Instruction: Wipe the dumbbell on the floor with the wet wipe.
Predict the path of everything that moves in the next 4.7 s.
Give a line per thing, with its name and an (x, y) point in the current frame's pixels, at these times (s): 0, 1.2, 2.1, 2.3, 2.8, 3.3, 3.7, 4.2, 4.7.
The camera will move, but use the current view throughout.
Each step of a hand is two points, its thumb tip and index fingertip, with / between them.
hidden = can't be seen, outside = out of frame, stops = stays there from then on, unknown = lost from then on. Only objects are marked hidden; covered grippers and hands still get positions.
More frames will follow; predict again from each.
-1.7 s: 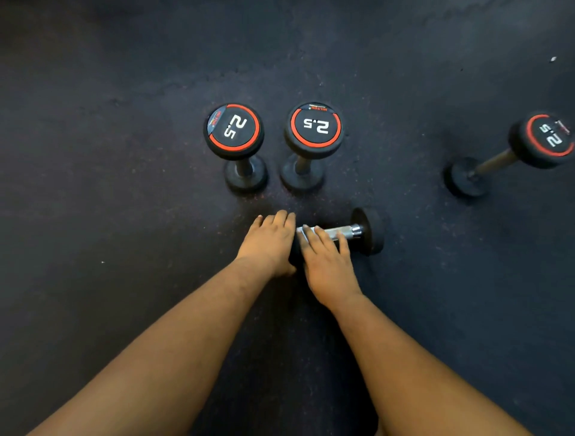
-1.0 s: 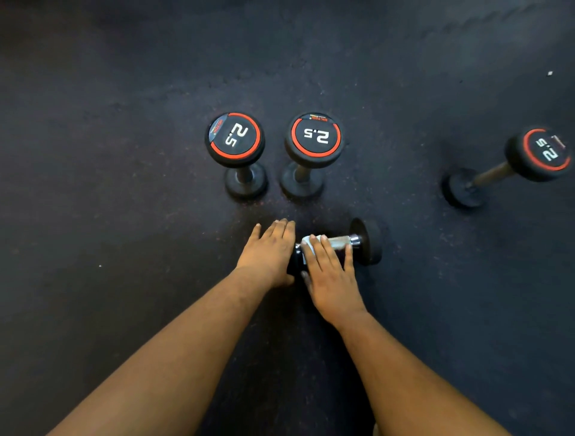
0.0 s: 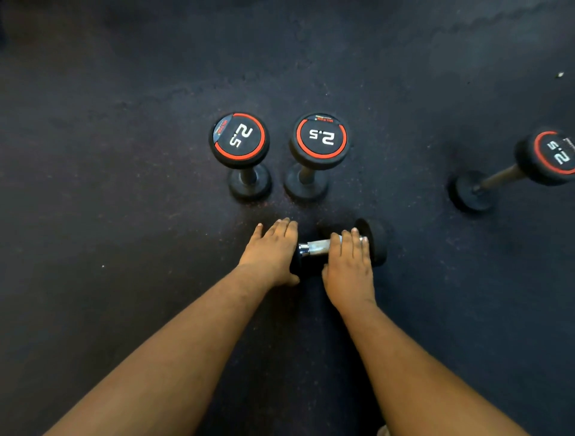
white wet wipe: (349, 239) hidden (307, 246) (321, 276) (344, 256) (341, 245) (326, 246) (330, 247) (314, 260)
right hand: (333, 269)/(340, 237) (312, 257)/(307, 239) (310, 276)/(304, 245) (323, 288)/(322, 266) (347, 239)/(346, 237) (348, 235)/(343, 234) (332, 231)/(326, 231) (330, 238)/(326, 233) (305, 255)/(302, 249)

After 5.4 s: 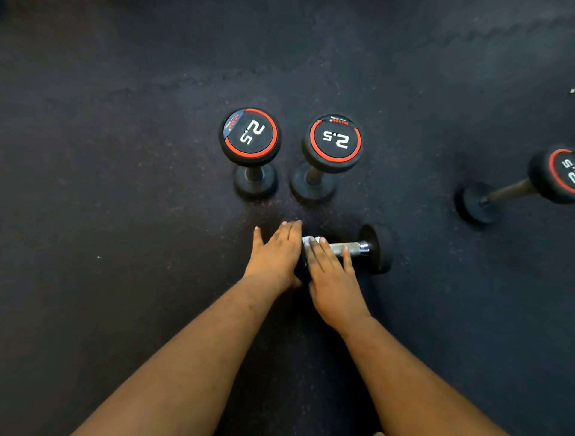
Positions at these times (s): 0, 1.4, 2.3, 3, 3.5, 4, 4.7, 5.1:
white wet wipe: (312, 243) (313, 247) hidden (335, 243) (345, 279) (314, 269) (406, 287) outside
black 2.5 dumbbell with chrome handle: (336, 250) (336, 249) (335, 250) (334, 252) (334, 252) (333, 248) (296, 243) (299, 241)
left hand: (300, 279)/(297, 218) (297, 282)/(298, 221) (298, 283)/(298, 220) (299, 284)/(299, 221) (300, 286)/(301, 222) (305, 285)/(292, 223) (324, 281)/(311, 192) (557, 267)/(509, 175)
right hand: (313, 277)/(309, 243) (314, 284)/(313, 248) (338, 263)/(336, 245) (335, 267)/(328, 240) (351, 282)/(352, 270) (316, 266)/(311, 257) (417, 288)/(396, 272) outside

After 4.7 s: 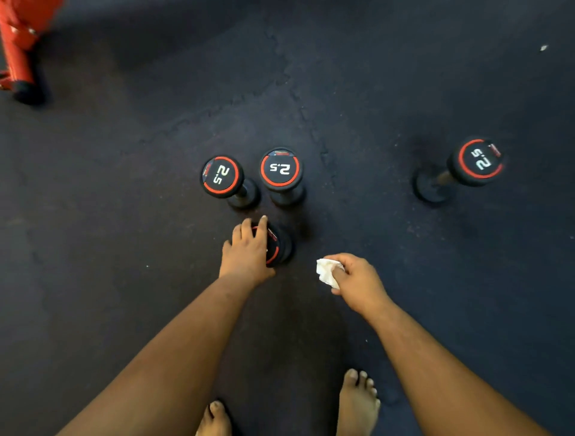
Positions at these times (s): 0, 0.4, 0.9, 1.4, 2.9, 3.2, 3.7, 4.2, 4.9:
white wet wipe: (329, 271) (477, 250) (551, 156) (478, 167) hidden hidden (372, 221) (406, 217) (394, 202)
black 2.5 dumbbell with chrome handle: (452, 175) (452, 175) (452, 175) (423, 193) (391, 219) stops
left hand: (276, 272)/(261, 214) (404, 254)/(379, 192) (518, 177)/(497, 117) (458, 220)/(424, 178) (393, 255)/(358, 219) stops
right hand: (337, 271)/(322, 262) (482, 263)/(470, 237) (557, 166)/(542, 147) (488, 172)/(472, 160) (390, 226)/(378, 221) (402, 218)/(389, 209) (386, 234)/(368, 221) (408, 218)/(403, 211) (391, 194)/(391, 197)

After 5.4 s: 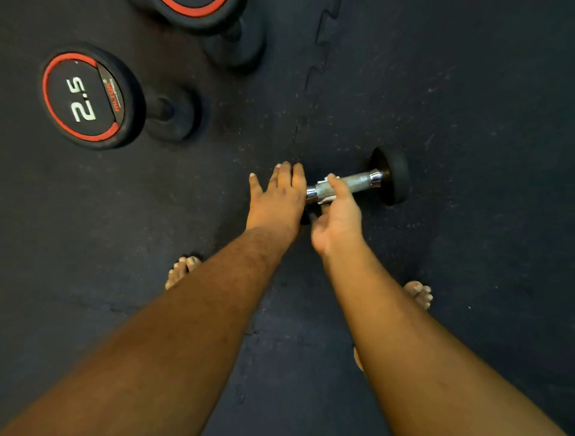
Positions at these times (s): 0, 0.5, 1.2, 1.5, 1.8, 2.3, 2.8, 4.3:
white wet wipe: (325, 190) (326, 200) (324, 180) (315, 179) (344, 172) (319, 180) hidden (429, 211)
black 2.5 dumbbell with chrome handle: (342, 186) (343, 186) (342, 185) (342, 184) (341, 182) (341, 183) (340, 181) (374, 196)
left hand: (297, 216)/(294, 161) (298, 224)/(293, 161) (301, 224)/(296, 160) (298, 222)/(296, 159) (300, 226)/(295, 155) (298, 224)/(295, 155) (299, 225)/(295, 153) (374, 235)/(398, 143)
right hand: (323, 176)/(320, 176) (332, 203)/(324, 193) (327, 209)/(319, 174) (321, 219)/(311, 182) (331, 221)/(341, 177) (329, 225)/(322, 185) (338, 200)/(331, 169) (441, 215)/(434, 196)

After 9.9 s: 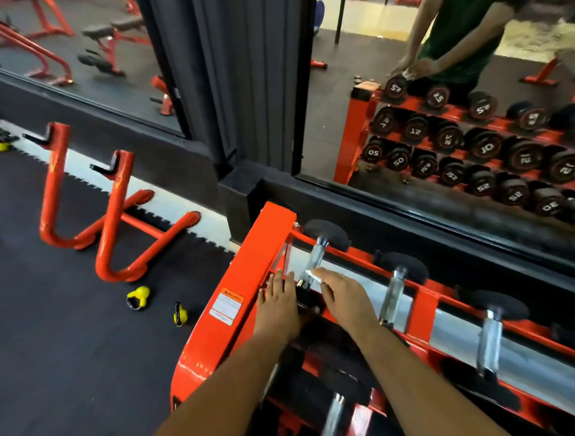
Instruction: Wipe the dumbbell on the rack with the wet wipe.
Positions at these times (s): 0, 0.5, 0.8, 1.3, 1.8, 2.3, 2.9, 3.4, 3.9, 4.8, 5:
white wet wipe: (314, 276) (306, 264) (308, 266) (315, 246) (318, 254) (317, 269) (320, 264) (322, 259) (307, 256) (321, 248) (309, 256)
left hand: (316, 304)/(288, 268) (314, 302)/(289, 265) (312, 302)/(289, 264) (315, 302)/(288, 263) (307, 302)/(290, 263) (300, 301)/(289, 263) (307, 301)/(290, 263) (319, 299)/(290, 262) (314, 302)/(290, 263) stops
right hand: (325, 284)/(312, 270) (326, 278)/(304, 263) (330, 286)/(305, 268) (328, 271)/(311, 244) (313, 277)/(316, 252) (309, 276)/(315, 265) (310, 260)/(313, 255) (316, 246)/(316, 246) (309, 247)/(304, 256) (319, 269)/(318, 245) (324, 286)/(311, 256)

